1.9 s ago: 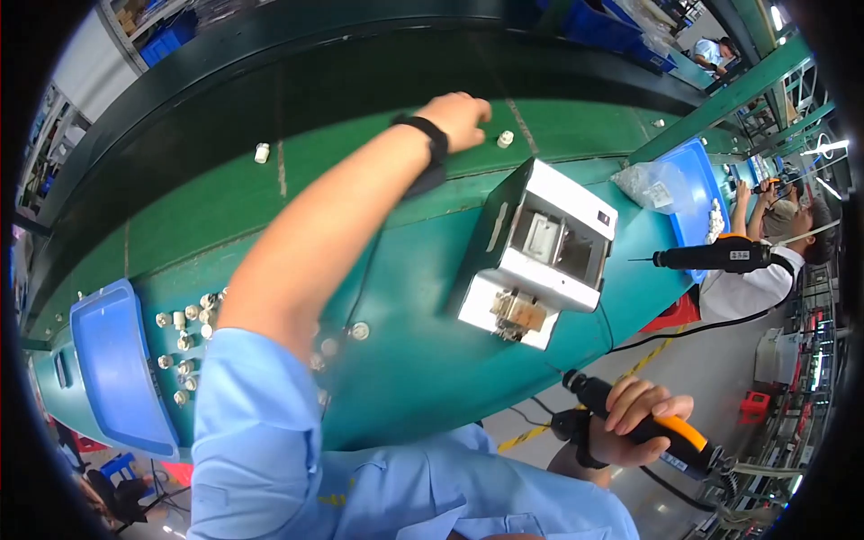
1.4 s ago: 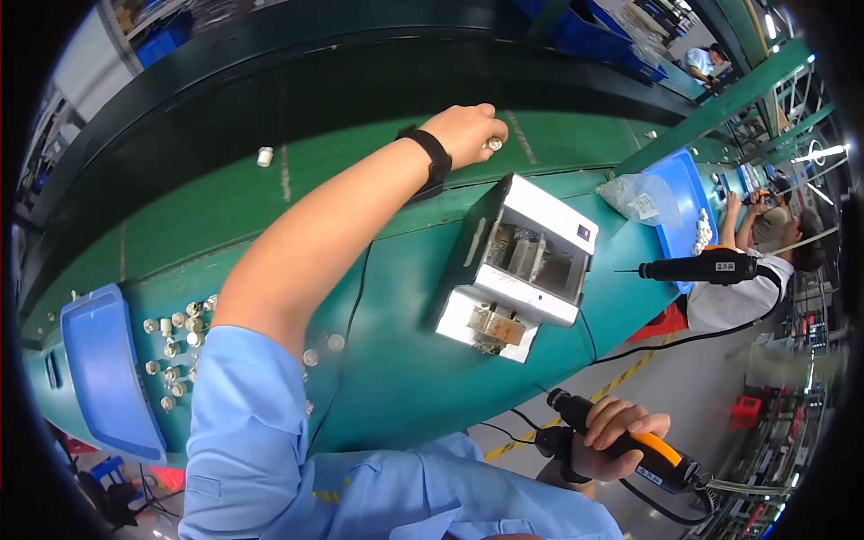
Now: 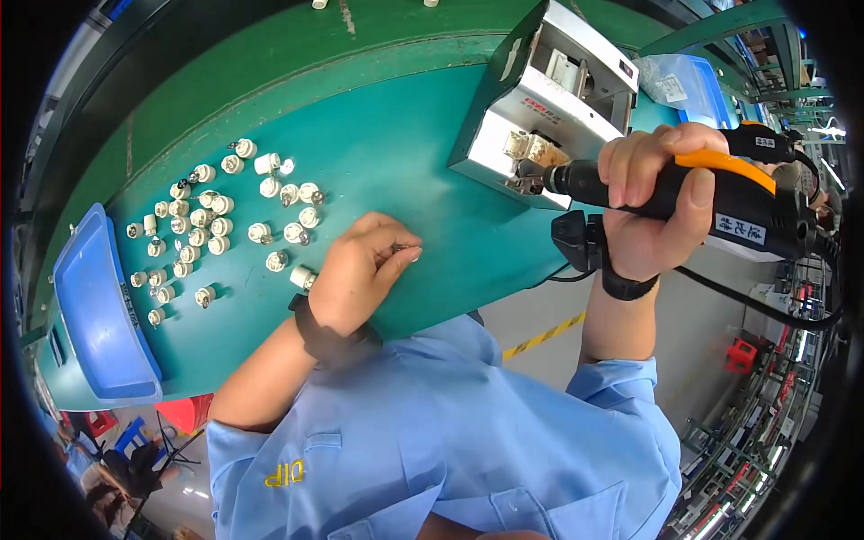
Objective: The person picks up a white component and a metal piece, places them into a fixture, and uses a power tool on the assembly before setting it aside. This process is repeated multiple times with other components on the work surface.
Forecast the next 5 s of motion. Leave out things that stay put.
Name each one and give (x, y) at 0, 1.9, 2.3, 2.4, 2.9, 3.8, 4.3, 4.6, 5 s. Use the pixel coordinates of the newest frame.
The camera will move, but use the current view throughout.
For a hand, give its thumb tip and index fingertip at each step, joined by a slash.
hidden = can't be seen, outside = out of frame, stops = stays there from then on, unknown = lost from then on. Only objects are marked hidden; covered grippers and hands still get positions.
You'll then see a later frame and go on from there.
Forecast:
black and orange electric screwdriver: (682, 193) (683, 210) (649, 111) (635, 151) (510, 276) (644, 268) (700, 262) (678, 210) (655, 141)
white ceramic socket with metal bracket: (401, 250) (412, 254) (418, 250) (420, 249) (427, 245) (271, 51) (301, 45) (301, 45) hidden
white ceramic socket with metal bracket: hidden hidden (106, 194) (106, 194) (106, 194) (106, 194) (268, 130) (414, 246) (417, 241)
left hand: (416, 257)/(414, 246) (423, 258)/(420, 243) (416, 254)/(421, 244) (422, 252)/(428, 238) (431, 255)/(438, 237) (286, 63)/(286, 33) (285, 151)/(287, 131) (413, 256)/(418, 242) (417, 256)/(425, 235)
right hand: (718, 180)/(677, 135) (750, 232)/(703, 160) (707, 94)/(652, 71) (698, 107)/(643, 86) (577, 306)/(504, 233) (723, 318)/(702, 232) (772, 307)/(760, 226) (752, 225)/(705, 150) (719, 128)/(657, 87)

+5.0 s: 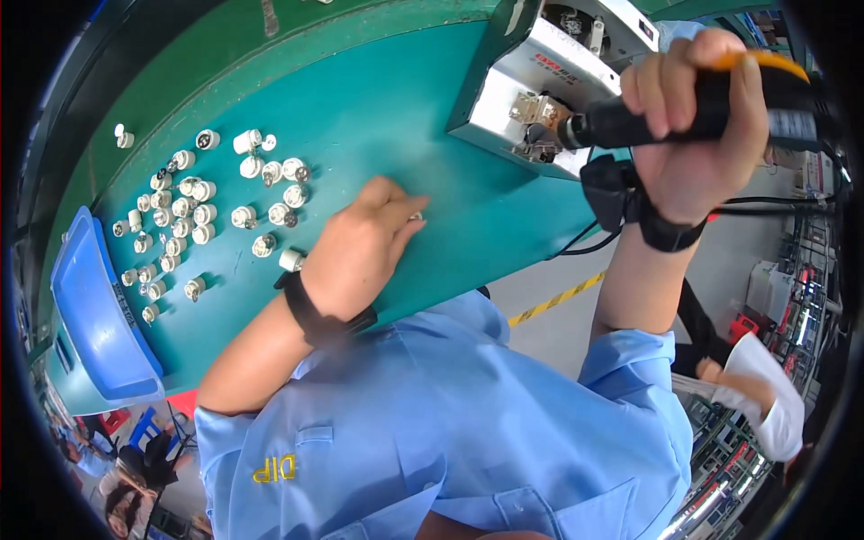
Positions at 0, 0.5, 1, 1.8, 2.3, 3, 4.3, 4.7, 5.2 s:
black and orange electric screwdriver: (695, 112) (555, 238) (494, 222) (704, 171) (611, 210) (483, 267) (713, 152) (620, 221) (534, 239)
white ceramic socket with metal bracket: (416, 216) (397, 220) (382, 219) (418, 207) (404, 219) (358, 231) hidden hidden hidden
white ceramic socket with metal bracket: (124, 138) (124, 138) (124, 138) (124, 138) hidden hidden (414, 231) (414, 219) (396, 223)
left hand: (417, 230)/(426, 207) (427, 221)/(434, 199) (432, 222)/(437, 201) (421, 222)/(425, 203) (430, 218)/(434, 199) (429, 220)/(433, 204) (405, 244)/(416, 223) (427, 228)/(428, 208) (426, 227)/(422, 204)
right hand: (765, 109)/(699, 51) (667, 286)/(564, 176) (492, 218)/(462, 148) (778, 185)/(718, 103) (734, 193)/(637, 127) (444, 323)/(443, 207) (773, 143)/(708, 73) (726, 215)/(645, 144) (641, 307)/(531, 184)

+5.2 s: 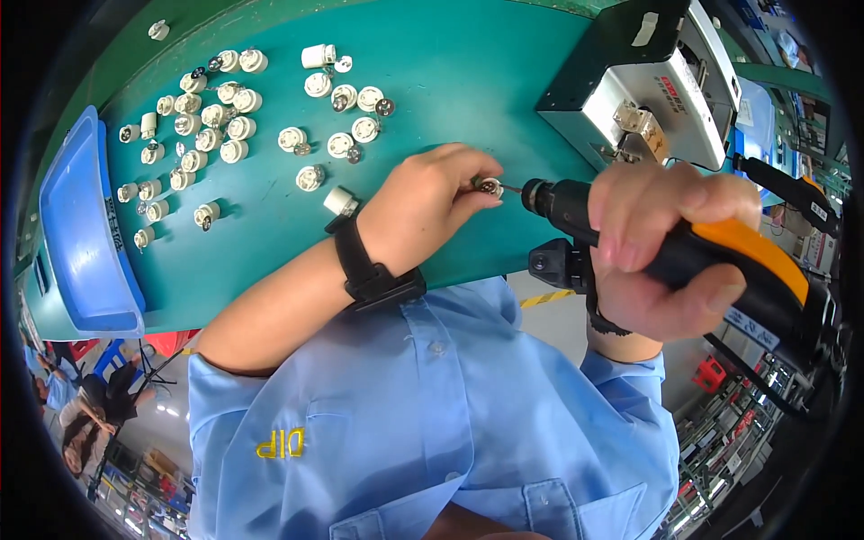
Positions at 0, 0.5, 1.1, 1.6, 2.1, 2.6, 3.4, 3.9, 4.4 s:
black and orange electric screwdriver: (682, 247) (697, 276) (684, 257) (667, 252) (778, 306) (776, 226) (682, 267) (683, 247) (771, 303)
white ceramic socket with metal bracket: (490, 188) (495, 191) (494, 193) (490, 193) (519, 203) (513, 199) (505, 192) (496, 192) hidden
white ceramic socket with metal bracket: (158, 30) (158, 30) (158, 30) (158, 30) (158, 30) (158, 30) (158, 30) (158, 30) outside
left hand: (490, 199)/(492, 174) (505, 209)/(515, 175) (495, 206)/(491, 183) (491, 201)/(480, 183) (492, 203)/(504, 178) (492, 196)/(503, 182) (499, 202)/(509, 180) (496, 188)/(498, 178) outside
right hand: (744, 321)/(696, 202) (770, 378)/(760, 265) (748, 317)/(706, 202) (670, 258)/(632, 167) (806, 360)/(812, 277) (818, 251)/(793, 182) (697, 312)/(669, 204) (729, 339)/(714, 228) (803, 364)/(818, 290)

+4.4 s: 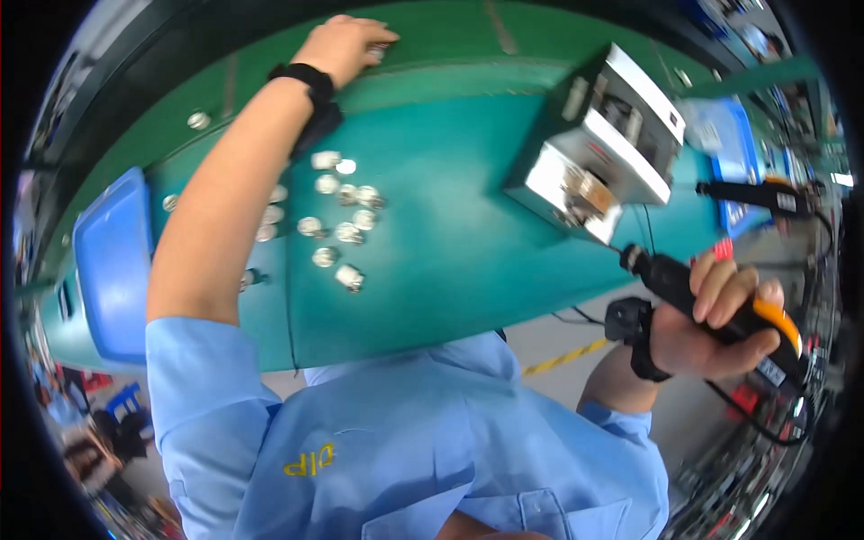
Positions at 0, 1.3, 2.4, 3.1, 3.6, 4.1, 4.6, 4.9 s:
black and orange electric screwdriver: (718, 310) (593, 280) (700, 246) (599, 289) (558, 281) (701, 305) (711, 263) (704, 237)
white ceramic socket with metal bracket: (375, 51) (463, 259) (479, 257) (472, 258) (461, 256) (328, 44) hidden hidden
white ceramic socket with metal bracket: (198, 120) (198, 120) (198, 120) (198, 120) (198, 120) (198, 120) (366, 205) (465, 258)
left hand: (366, 54)/(383, 33) (472, 269)/(477, 249) (467, 271)/(471, 254) (478, 269)/(483, 250) (477, 268)/(483, 255) (350, 55)/(348, 41) (438, 150)/(456, 133) (462, 271)/(472, 255)
right hand: (770, 356)/(767, 282) (636, 295)/(583, 230) (754, 252)/(715, 197) (650, 323)/(596, 248) (553, 306)/(543, 237) (761, 357)/(755, 292) (764, 287)/(738, 217) (749, 229)/(710, 187)

